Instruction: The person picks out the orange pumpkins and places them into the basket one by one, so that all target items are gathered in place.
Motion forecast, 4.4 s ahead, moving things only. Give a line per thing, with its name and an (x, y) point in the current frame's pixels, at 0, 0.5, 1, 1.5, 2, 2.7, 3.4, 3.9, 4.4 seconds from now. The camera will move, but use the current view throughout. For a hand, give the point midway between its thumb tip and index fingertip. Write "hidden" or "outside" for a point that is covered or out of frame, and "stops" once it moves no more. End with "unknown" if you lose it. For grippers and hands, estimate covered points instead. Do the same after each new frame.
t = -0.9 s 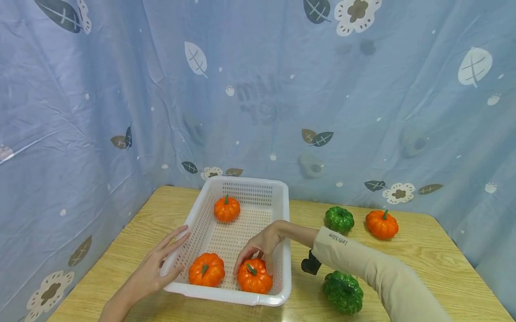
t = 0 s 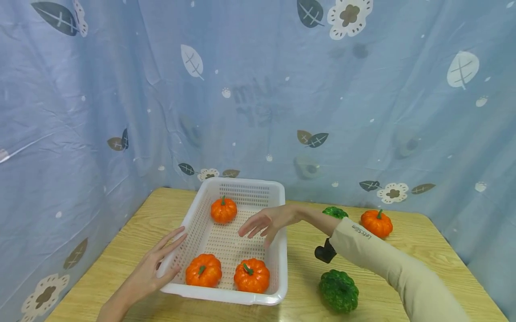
orange pumpkin: (377, 224) (377, 224) (377, 224) (377, 224) (376, 234) (377, 234) (376, 236) (375, 236) (373, 225)
right hand: (253, 242) (312, 221) (375, 217) (377, 204) (378, 211) (381, 218) (376, 230) (375, 232) (371, 223)

